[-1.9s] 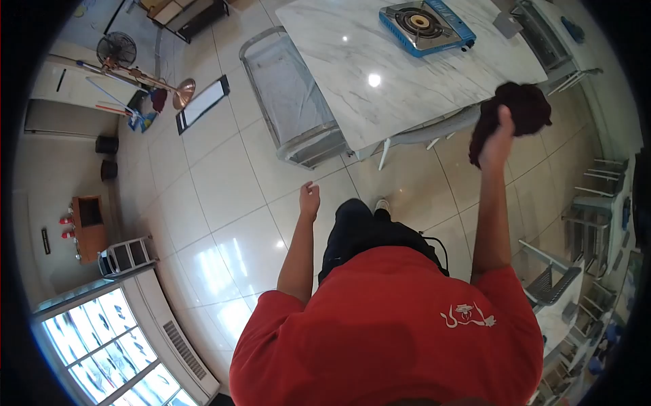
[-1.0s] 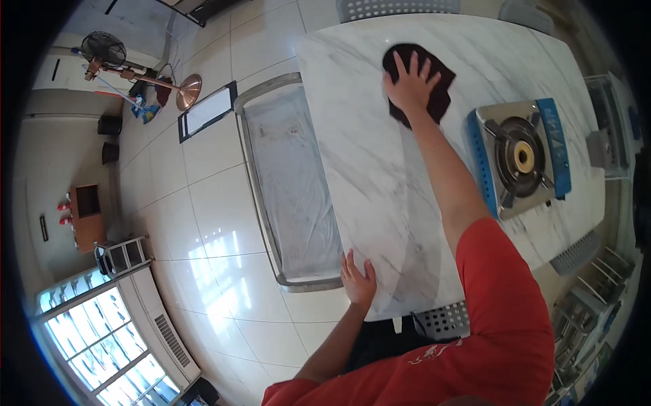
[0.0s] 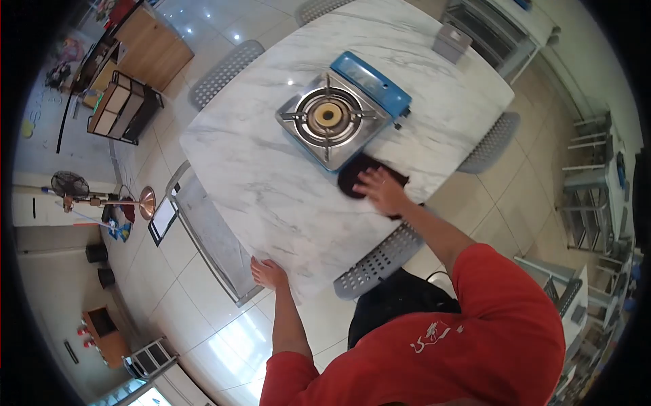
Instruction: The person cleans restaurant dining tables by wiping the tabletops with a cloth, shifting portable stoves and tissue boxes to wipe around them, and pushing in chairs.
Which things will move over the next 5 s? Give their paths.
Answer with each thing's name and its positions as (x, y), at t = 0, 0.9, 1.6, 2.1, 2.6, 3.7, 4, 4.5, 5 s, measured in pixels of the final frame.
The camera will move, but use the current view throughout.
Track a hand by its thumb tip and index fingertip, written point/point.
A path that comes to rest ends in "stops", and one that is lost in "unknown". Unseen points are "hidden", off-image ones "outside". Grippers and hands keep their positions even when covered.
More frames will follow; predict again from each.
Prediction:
dark maroon cloth: (370, 181) (435, 89) (367, 46) (392, 68) (291, 150) (264, 123) (383, 28) (404, 106) (487, 83)
blue portable gas stove: (342, 113) (341, 112) (338, 192) (321, 241) (319, 231) (318, 232) (316, 232) (320, 158) (334, 114)
left hand: (265, 262)/(252, 259) (366, 142)/(366, 144) (327, 232)/(325, 227) (303, 281)/(305, 278) (302, 276)/(304, 272) (302, 272)/(304, 268) (303, 271)/(303, 266) (306, 191)/(306, 185) (326, 142)/(327, 139)
right hand: (369, 199)/(355, 187) (425, 90)/(420, 77) (350, 51)/(346, 45) (396, 73)/(385, 66) (317, 158)/(302, 161) (261, 122)/(248, 119) (385, 24)/(387, 17) (421, 116)/(408, 105) (490, 80)/(490, 68)

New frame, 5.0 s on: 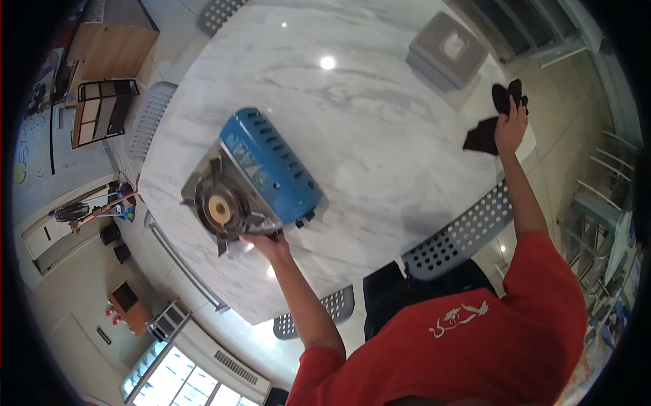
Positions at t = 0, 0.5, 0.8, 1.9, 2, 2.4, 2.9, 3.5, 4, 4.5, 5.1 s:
dark maroon cloth: (498, 120) (392, 156) (417, 191) (269, 299) (285, 269) (234, 301) (379, 204) (535, 275) (527, 285) (571, 260) (623, 149)
blue portable gas stove: (250, 185) (257, 166) stops
gray perforated plastic chair: (317, 311) (317, 311) (317, 311) (305, 317) (305, 316) (300, 318) (310, 311) (308, 315) hidden hidden hidden
left hand: (237, 237)/(246, 215) (244, 217)/(255, 198) (269, 222)/(282, 213) (283, 331)/(276, 330) (284, 330)/(277, 329) (285, 328)/(276, 328) (282, 323)/(274, 324) (326, 309)/(319, 314) (489, 226)/(476, 222) (507, 155)/(496, 151) (540, 79)/(529, 74)
right hand: (506, 115)/(512, 96) (380, 191)/(372, 169) (442, 204)/(429, 191) (290, 300)/(279, 305) (305, 272)/(290, 275) (251, 312)/(246, 313) (384, 210)/(383, 197) (553, 266)/(549, 265) (540, 284)/(537, 279) (579, 262)/(577, 253) (627, 145)/(624, 142)

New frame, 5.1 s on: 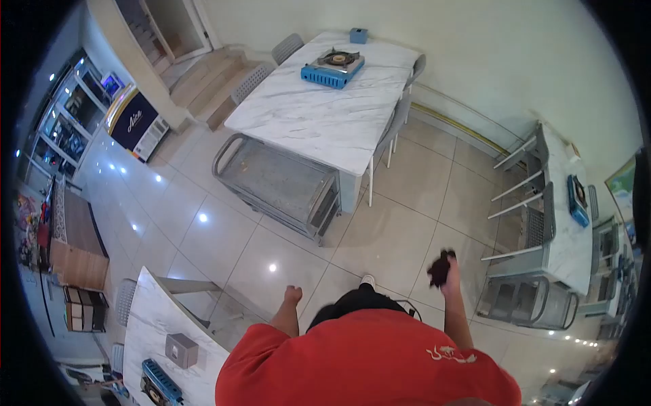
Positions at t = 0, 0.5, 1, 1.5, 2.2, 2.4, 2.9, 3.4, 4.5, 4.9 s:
dark maroon cloth: (441, 269) (371, 102) (346, 124) (350, 164) (335, 145) (368, 99) (258, 97) (327, 135) (389, 82) (389, 81)
left hand: (299, 287)/(292, 286) (302, 194)/(295, 195) (311, 191)/(306, 192) (311, 190)/(309, 194) (313, 192)/(311, 196) (314, 190)/(313, 195) (315, 185)/(315, 191) (316, 187)/(316, 193) (384, 131)/(380, 132) (380, 135)/(378, 134)
right hand: (448, 257)/(443, 255) (382, 79)/(383, 83) (342, 128)/(346, 109) (369, 168)/(349, 169) (351, 150)/(333, 147) (367, 104)/(367, 95) (252, 105)/(251, 98) (336, 145)/(324, 140) (387, 87)/(388, 80) (381, 83)/(384, 74)

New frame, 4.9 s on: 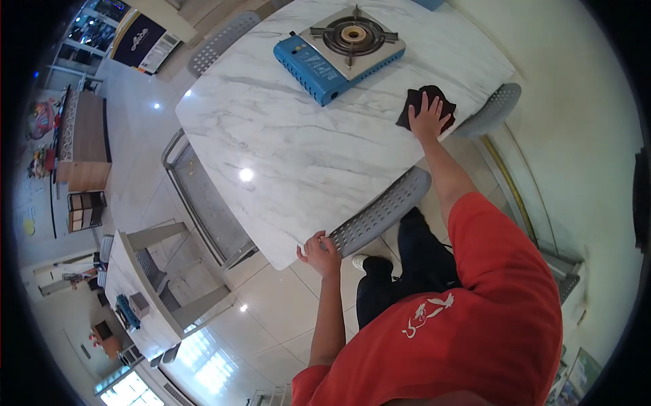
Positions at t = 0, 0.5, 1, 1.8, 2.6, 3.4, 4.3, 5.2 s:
dark maroon cloth: (426, 110) (423, 55) (428, 46) (344, 20) (294, 47) (404, 25) (367, 6) (366, 87)
blue portable gas stove: (341, 52) (341, 52) (337, 51) (364, 80) (361, 83) (356, 73) (275, 91) (262, 111)
left hand: (323, 239)/(324, 234) (398, 58)/(390, 51) (402, 35)/(391, 35) (422, 91)/(424, 90) (425, 94)/(421, 87) (418, 74)/(416, 73) (318, 24)/(289, 28) (294, 30)/(265, 40)
right hand: (410, 107)/(425, 92) (418, 59)/(419, 43) (423, 50)/(425, 37) (343, 26)/(334, 20) (297, 52)/(288, 58) (410, 26)/(399, 25) (360, 12)/(354, 6) (379, 92)/(369, 92)

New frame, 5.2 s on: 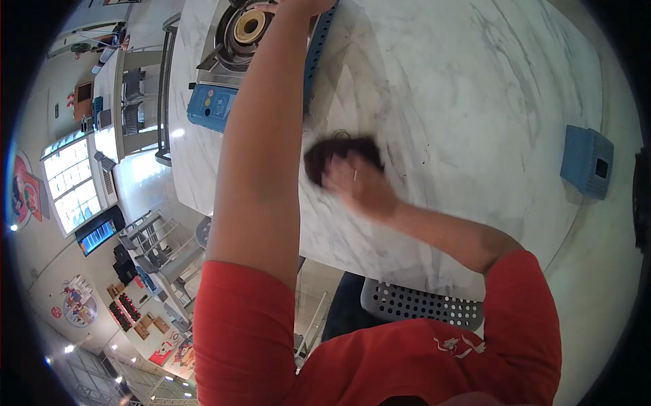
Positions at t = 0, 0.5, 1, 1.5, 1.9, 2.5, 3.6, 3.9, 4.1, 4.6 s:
dark maroon cloth: (343, 161) (367, 180) (390, 199) (412, 217) (433, 80) (525, 48) (563, 178) (525, 270) (556, 221) (515, 290)
blue portable gas stove: (244, 61) (242, 61) (240, 61) (238, 61) (244, 57) (254, 51) (345, 80) (350, 79) (328, 64) (328, 64)

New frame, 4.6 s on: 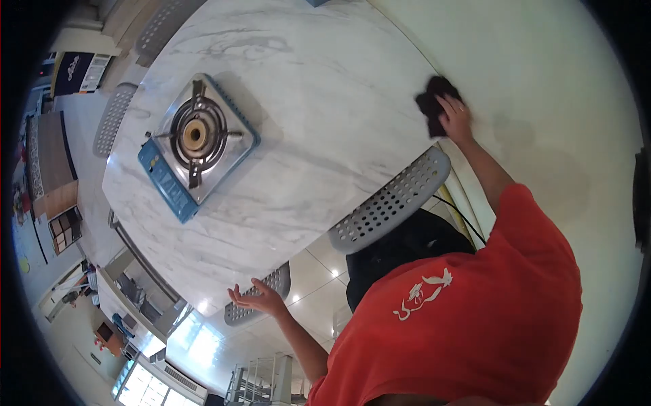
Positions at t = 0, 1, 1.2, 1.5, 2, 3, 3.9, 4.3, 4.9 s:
dark maroon cloth: (439, 105) (266, 378) (263, 375) (288, 395) outside (416, 389) (418, 388) (444, 379) (456, 369)
left hand: (252, 280)/(233, 288) (395, 350)/(394, 351) (427, 330)/(431, 326) (432, 321)/(436, 316) (459, 294)/(465, 284) (477, 351)/(487, 349) (482, 363)/(491, 362) (502, 355)/(509, 355) (503, 346)/(509, 348)
right hand: (441, 115)/(436, 96) (246, 390)/(239, 385) (243, 387)/(246, 380) (273, 404)/(281, 400) outside (423, 385)/(418, 392) (423, 382)/(424, 386) (450, 370)/(451, 375) (462, 361)/(461, 367)

